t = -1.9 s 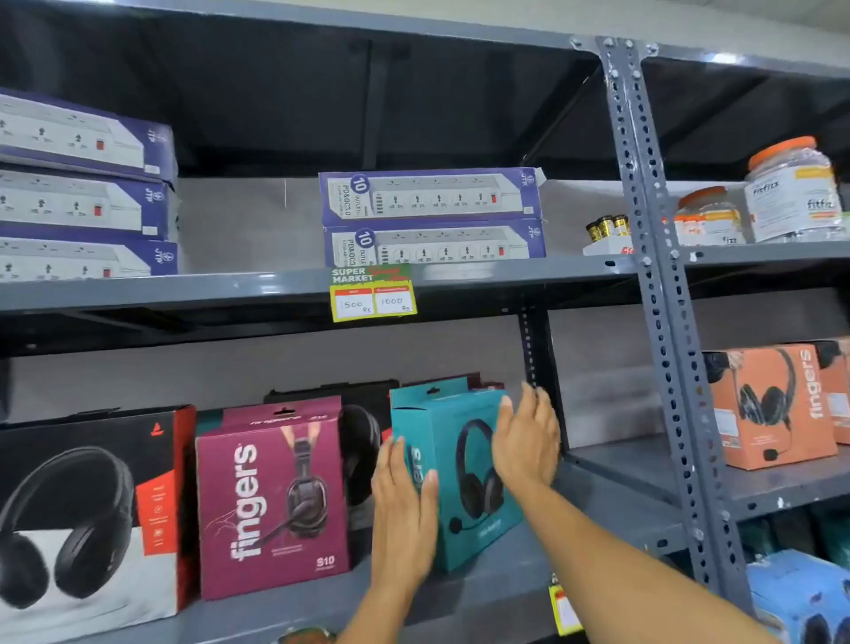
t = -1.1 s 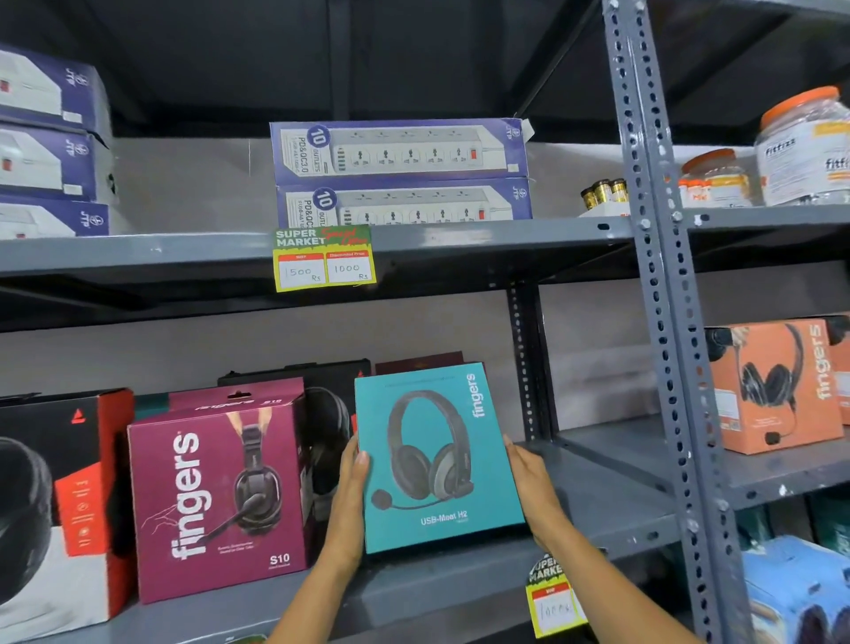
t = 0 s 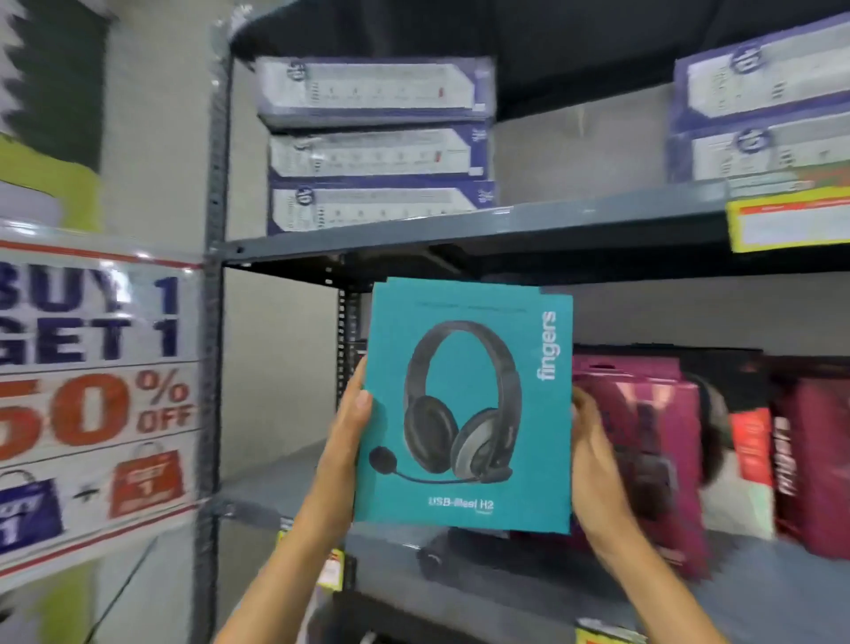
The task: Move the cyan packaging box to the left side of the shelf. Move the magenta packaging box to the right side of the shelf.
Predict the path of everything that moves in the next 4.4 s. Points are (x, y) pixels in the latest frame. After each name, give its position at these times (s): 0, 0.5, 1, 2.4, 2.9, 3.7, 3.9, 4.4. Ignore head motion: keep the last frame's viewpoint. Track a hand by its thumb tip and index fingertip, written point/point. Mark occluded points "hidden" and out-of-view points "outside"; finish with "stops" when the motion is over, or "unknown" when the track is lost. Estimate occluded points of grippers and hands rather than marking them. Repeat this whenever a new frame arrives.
cyan Fingers headset box: (467, 405) (255, 415) (306, 421) stops
magenta Fingers headset box: (644, 465) hidden hidden (603, 461) (619, 449) (677, 434) (754, 458) (849, 493)
left hand: (389, 399)/(400, 368) (181, 419)/(179, 373) (249, 417)/(266, 403) (541, 452)/(514, 432) (517, 414)/(546, 405) (616, 416)/(615, 413) (726, 445)/(709, 426) outside
right hand: (565, 403)/(548, 389) (323, 412)/(297, 420) (371, 408)/(343, 424) (721, 445)/(717, 431) (729, 423)/(717, 417) (833, 405)/(818, 387) outside outside

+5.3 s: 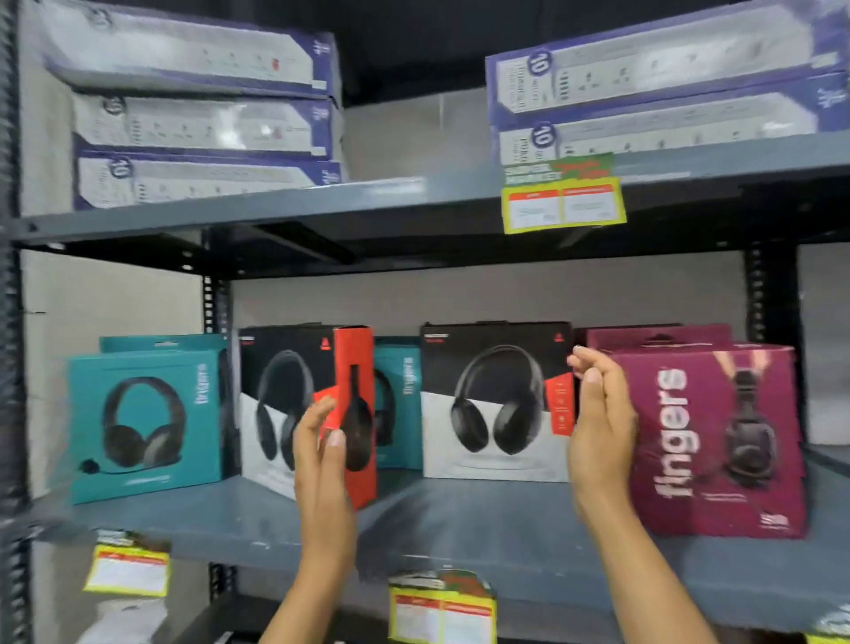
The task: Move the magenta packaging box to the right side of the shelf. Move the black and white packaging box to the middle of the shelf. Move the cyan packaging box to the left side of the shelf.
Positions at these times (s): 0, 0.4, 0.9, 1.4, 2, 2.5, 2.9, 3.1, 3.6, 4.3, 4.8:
black and white headphone box: (303, 412) (303, 412) (295, 420) (300, 412) (308, 406) (406, 415) (468, 426) (486, 423) stops
left hand: (340, 430)/(340, 400) (207, 424)/(207, 406) (224, 405)/(232, 402) (185, 395)/(223, 390) (186, 395)/(220, 387) (294, 424)/(318, 403) (352, 433)/(375, 414) (379, 428)/(396, 411) (270, 413)/(289, 382) (28, 415)/(31, 391) (39, 411)/(86, 408)
right hand: (595, 374)/(574, 350) (378, 420)/(383, 407) (348, 415)/(353, 403) (379, 399)/(363, 407) (396, 388)/(376, 398) (515, 377)/(491, 421) (580, 393)/(563, 397) (598, 394)/(580, 398) (529, 355)/(529, 325) (237, 399)/(238, 396) (204, 388)/(199, 395)

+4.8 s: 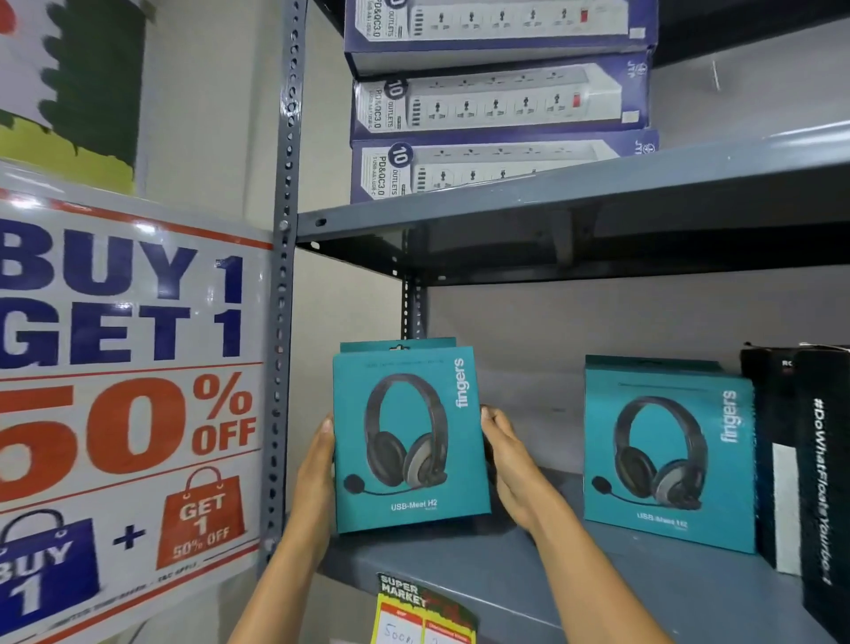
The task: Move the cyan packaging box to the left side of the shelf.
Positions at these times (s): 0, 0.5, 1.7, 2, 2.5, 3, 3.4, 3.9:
cyan Fingers headset box: (410, 437) (421, 431) (602, 466) (591, 456) (555, 459) (518, 474) (520, 474) (544, 471)
cyan Fingers headset box: (668, 454) (668, 454) (668, 454) (655, 444) (633, 429) (613, 414) (613, 412) (637, 436)
left hand: (333, 423)/(360, 421) (339, 406)/(369, 419) (546, 428)/(568, 462) (535, 418)/(561, 452) (505, 437)/(520, 470) (468, 449)/(484, 478) (471, 452)/(487, 482) (465, 322)/(472, 298)
right hand: (476, 410)/(462, 417) (493, 403)/(465, 418) (688, 438)/(719, 466) (670, 437)/(639, 461) (633, 450)/(596, 477) (618, 456)/(573, 473) (620, 454)/(573, 471) (701, 388)/(684, 353)

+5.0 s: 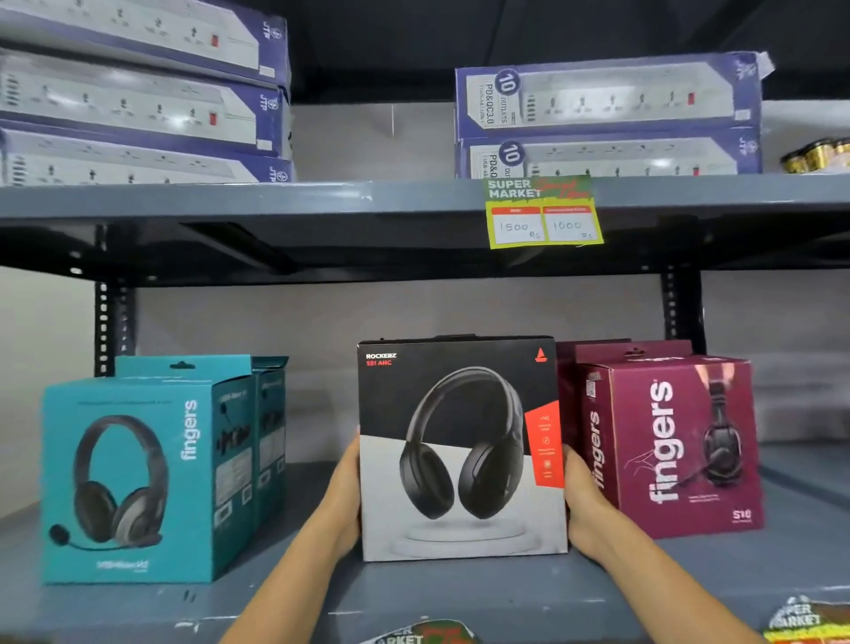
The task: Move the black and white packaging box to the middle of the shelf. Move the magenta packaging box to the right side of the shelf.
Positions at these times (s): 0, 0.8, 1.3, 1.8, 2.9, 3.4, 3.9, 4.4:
magenta Fingers headset box: (677, 445) (677, 445) (677, 445) (677, 445) (678, 453) (629, 439) (638, 462) (638, 463)
black and white headphone box: (461, 449) (393, 459) stops
magenta Fingers headset box: (571, 392) (571, 392) (571, 392) (571, 392) (571, 392) (638, 339) hidden hidden
left hand: (370, 432)/(402, 455) (304, 455)/(326, 482) (301, 455)/(326, 481) (317, 393)/(298, 340) (603, 407)/(553, 406) (549, 425)/(580, 443) (551, 446)/(579, 462) (540, 444)/(576, 464)
right hand: (550, 448)/(536, 473) (479, 449)/(462, 484) (485, 445)/(467, 475) (530, 385)/(517, 353) (731, 430)/(705, 444) (662, 419)/(648, 448) (683, 446)/(673, 475) (694, 444)/(676, 472)

